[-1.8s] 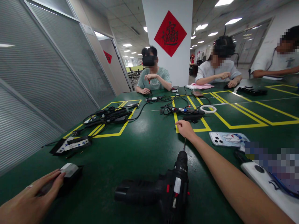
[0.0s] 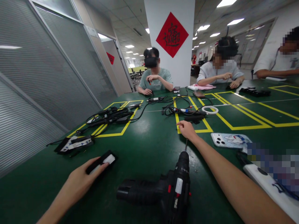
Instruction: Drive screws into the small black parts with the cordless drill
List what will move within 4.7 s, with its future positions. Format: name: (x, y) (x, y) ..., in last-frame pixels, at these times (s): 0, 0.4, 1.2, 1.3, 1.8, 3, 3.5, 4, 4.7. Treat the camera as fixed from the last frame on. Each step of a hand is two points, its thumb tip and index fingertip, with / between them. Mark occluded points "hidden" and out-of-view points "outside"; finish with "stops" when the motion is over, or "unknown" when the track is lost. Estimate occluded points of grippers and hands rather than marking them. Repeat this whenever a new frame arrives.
black cordless drill: (165, 191) (165, 191) (165, 191) (165, 191) (167, 193) (136, 164) (137, 164) stops
small black plastic part: (101, 164) (158, 130) (172, 127) stops
small silver-white plate: (107, 162) (160, 131) (171, 128) stops
left hand: (110, 160)/(108, 155) (160, 132)/(160, 128) (160, 165)/(165, 145) (153, 202)/(166, 164) (159, 206)/(169, 175) (140, 166)/(150, 156) (141, 163)/(150, 157) (142, 162)/(151, 156) (145, 162)/(152, 157)
right hand: (182, 125)/(177, 125) (176, 122)/(174, 121) (172, 131)/(171, 122) (172, 131)/(171, 122) (172, 131)/(171, 124) (170, 129)/(169, 122) stops

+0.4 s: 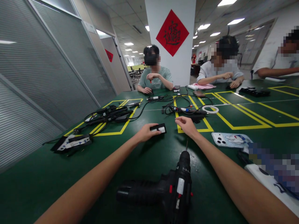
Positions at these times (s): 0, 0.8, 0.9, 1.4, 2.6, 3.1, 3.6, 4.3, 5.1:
black cordless drill: (167, 192) (167, 192) (167, 192) (167, 193) (136, 164) (137, 164) stops
small black plastic part: (158, 129) (172, 126) (172, 126) (172, 127) (170, 126) stops
small silver-white plate: (160, 130) (171, 128) (172, 128) (171, 128) stops
left hand: (160, 132)/(160, 127) (160, 165)/(166, 145) (154, 203)/(167, 164) (160, 206)/(169, 175) (140, 166)/(150, 156) (141, 163)/(150, 157) (142, 162)/(151, 156) (145, 162)/(152, 157) (145, 163)/(152, 158)
right hand: (176, 122)/(175, 120) (172, 130)/(171, 121) (172, 131)/(171, 121) (172, 130)/(171, 124) (170, 128)/(169, 121) stops

